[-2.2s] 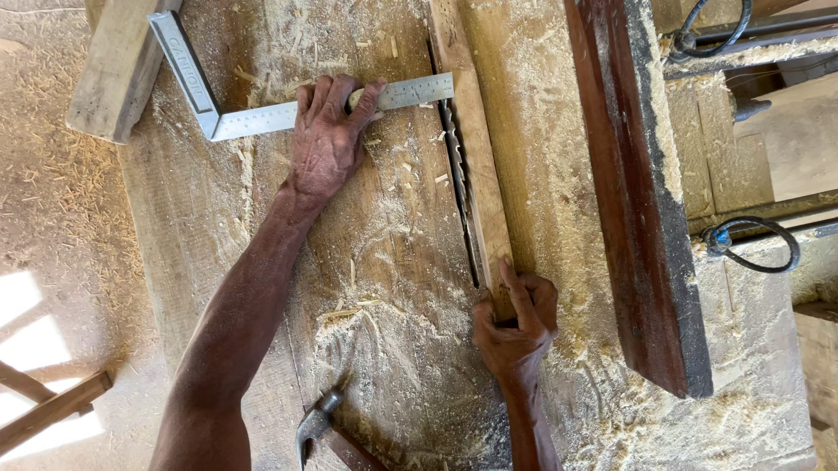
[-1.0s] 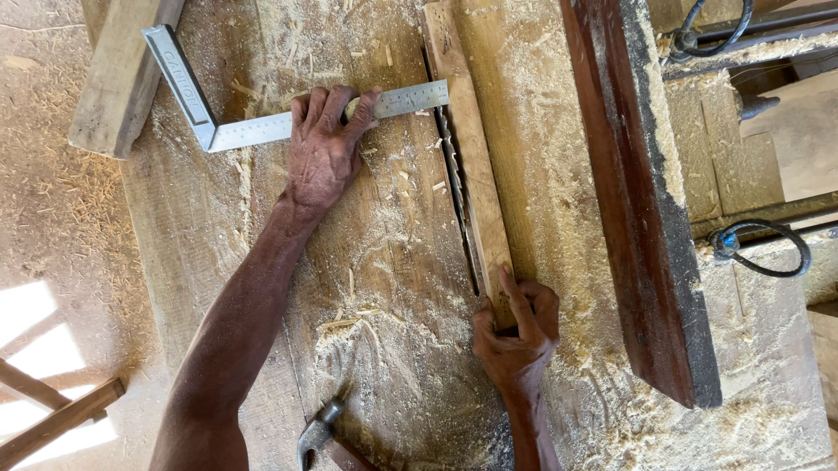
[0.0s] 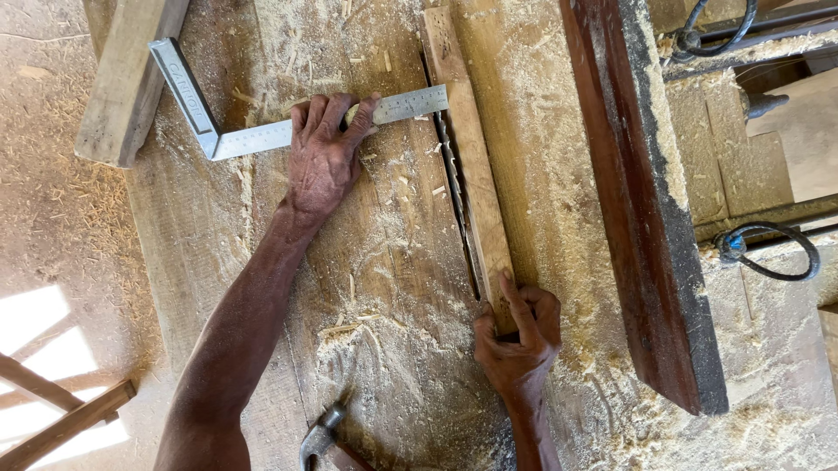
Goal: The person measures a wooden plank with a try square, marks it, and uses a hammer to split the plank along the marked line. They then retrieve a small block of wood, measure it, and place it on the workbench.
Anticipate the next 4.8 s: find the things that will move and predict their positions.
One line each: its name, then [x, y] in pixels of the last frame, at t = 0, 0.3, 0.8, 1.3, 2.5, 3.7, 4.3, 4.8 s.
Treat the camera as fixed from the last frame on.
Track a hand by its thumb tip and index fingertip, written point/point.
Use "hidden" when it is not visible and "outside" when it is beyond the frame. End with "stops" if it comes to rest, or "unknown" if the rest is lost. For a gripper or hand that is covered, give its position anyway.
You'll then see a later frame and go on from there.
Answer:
steel try square: [267, 136] [268, 137] [268, 138] [278, 204] [295, 275] [259, 232] [281, 193] [281, 193]
narrow light wooden strip: [474, 167] [474, 168] [475, 167] [479, 178] [482, 196] [480, 189] [485, 183] [476, 168]
left hand: [369, 130]/[377, 100] [367, 126]/[376, 98] [373, 131]/[376, 104] [374, 182]/[381, 171] [392, 249]/[409, 235] [318, 143]/[314, 130] [470, 194]/[466, 136] [501, 260]/[481, 158]

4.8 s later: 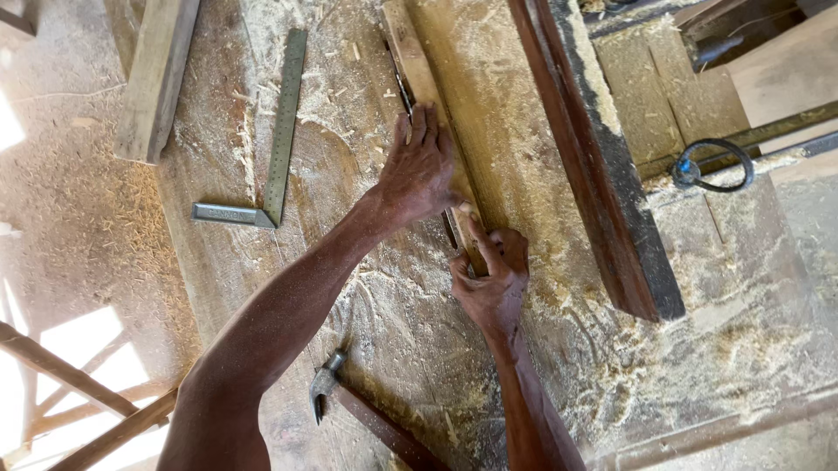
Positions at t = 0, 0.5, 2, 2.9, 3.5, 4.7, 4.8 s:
narrow light wooden strip: [435, 124] [455, 168] hidden [442, 162] [436, 125] [445, 159] [430, 106]
claw hammer with wooden handle: [373, 419] [383, 429] [566, 328] [520, 291] [483, 105] [427, 70] outside
right hand: [472, 246]/[479, 218] [407, 436]/[423, 404] [563, 371]/[581, 331] [532, 332]/[541, 293] [498, 167]/[509, 111] [445, 68]/[439, 10] [447, 28]/outside

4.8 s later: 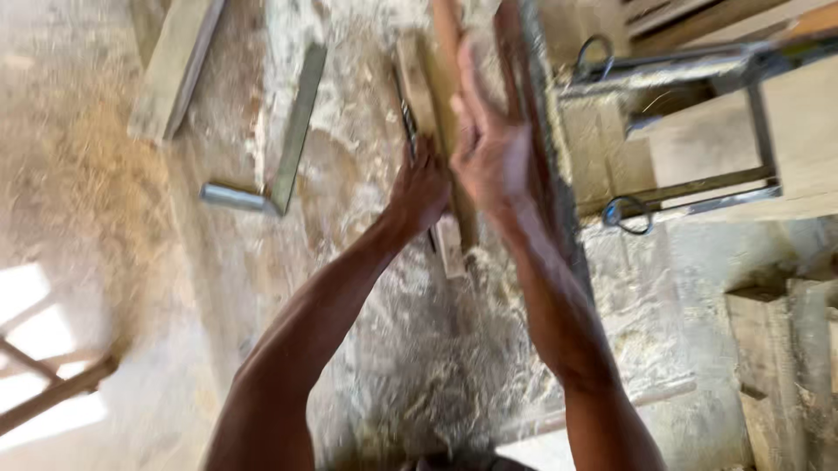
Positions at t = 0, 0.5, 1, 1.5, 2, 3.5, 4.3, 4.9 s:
narrow light wooden strip: [429, 144] [432, 157] [431, 154] [434, 167] stops
claw hammer with wooden handle: [449, 39] [447, 107] [597, 258] [621, 338] [617, 345] stops
left hand: [454, 207]/[443, 155] [452, 222]/[445, 170] [458, 224]/[446, 161] [486, 216]/[514, 165] [520, 171]/[530, 127] [387, 240]/[375, 215] [383, 243]/[372, 214] [386, 235]/[372, 210]
right hand: [466, 112]/[476, 67] [466, 137]/[471, 99] [580, 292]/[608, 272] [630, 329]/[654, 324] [634, 192]/[636, 187] [540, 178]/[578, 166] [492, 168]/[521, 141] outside

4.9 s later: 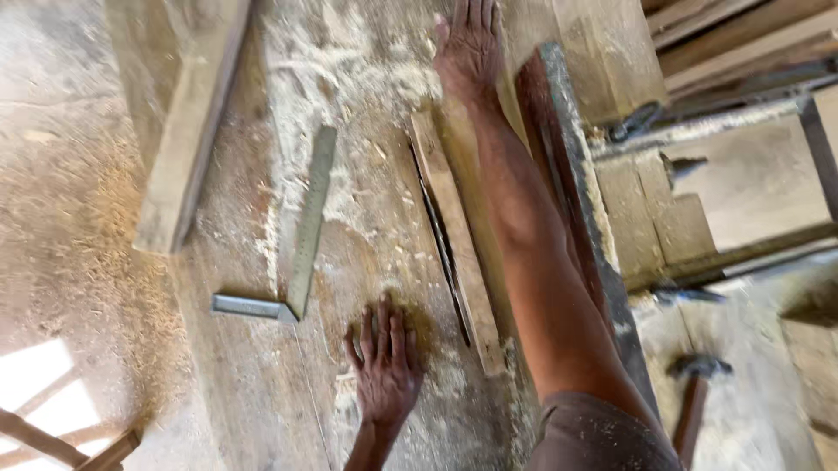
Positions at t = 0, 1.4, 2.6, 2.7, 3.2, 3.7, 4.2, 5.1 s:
dark wooden saw fence with metal frame: [583, 229] [583, 229] [564, 267] [545, 267] [522, 267] [499, 279] [497, 271] [504, 279]
left hand: [411, 337]/[394, 306] [414, 341]/[398, 308] [420, 343]/[402, 309] [413, 343]/[399, 310] [412, 333]/[402, 300] [412, 342]/[401, 309] [411, 335]/[399, 298] [313, 266]/[302, 247]
right hand: [442, 29]/[465, 2] [542, 439]/[517, 432] [593, 411]/[616, 416] [579, 414]/[605, 420] [554, 429]/[572, 432] [542, 446]/[562, 449] [534, 438]/[553, 448] [526, 417]/[558, 397]

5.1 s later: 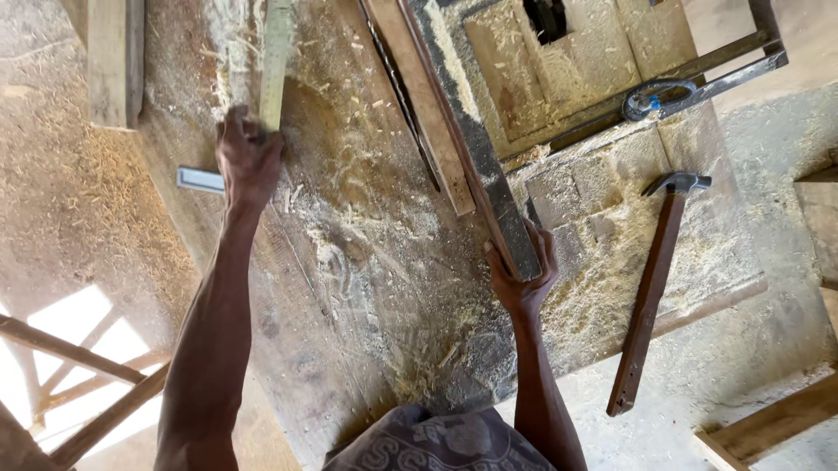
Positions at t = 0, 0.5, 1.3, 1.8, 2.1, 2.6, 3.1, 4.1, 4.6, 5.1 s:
steel try square: [270, 111] [337, 160] [331, 143] [331, 141] [331, 141] [330, 137] [291, 73] [292, 57] stops
dark wooden saw fence with metal frame: [465, 118] [468, 131] [470, 127] [468, 128] [469, 123] [466, 118] [454, 103] stops
left hand: [272, 131]/[256, 111] [336, 168]/[331, 163] [331, 152]/[330, 131] [327, 153]/[330, 131] [326, 153]/[330, 132] [325, 150]/[326, 127] [291, 78]/[285, 71] [292, 68]/[292, 50] stops
right hand: [492, 238]/[521, 213] [492, 241]/[519, 219] [491, 240]/[516, 224] [490, 241]/[509, 232] stops

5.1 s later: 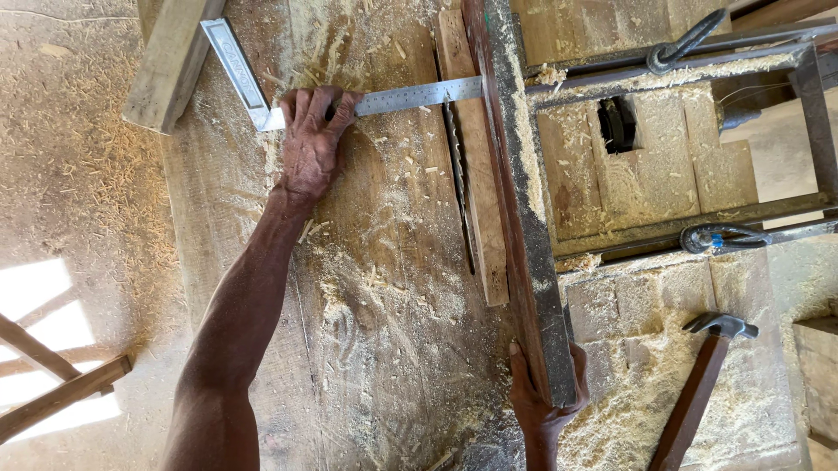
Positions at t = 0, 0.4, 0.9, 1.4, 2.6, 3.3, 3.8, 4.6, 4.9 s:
steel try square: [361, 105] [360, 100] [360, 108] [364, 107] [358, 94] [356, 88] [351, 90] [344, 96] [346, 82]
ring-handled clamp screw with blue collar: [727, 237] [727, 237] [727, 237] [720, 260] [736, 235] [707, 239] stops
dark ring-handled clamp screw: [687, 39] [687, 39] [687, 39] [687, 39] hidden [699, 29] [690, 37] [676, 45] [687, 15]
left hand: [347, 113]/[361, 95] [347, 114]/[358, 93] [350, 117]/[360, 91] [351, 117]/[361, 94] [331, 112]/[341, 96] [340, 107]/[340, 75] stops
right hand: [521, 345]/[538, 343] [517, 354]/[538, 345] [733, 284]/[782, 242] [752, 230]/[739, 234] [714, 240]/[728, 233] [672, 59]/[693, 41] [677, 61]/[708, 43] [673, 40]/[695, 58] [692, 14]/[685, 23]

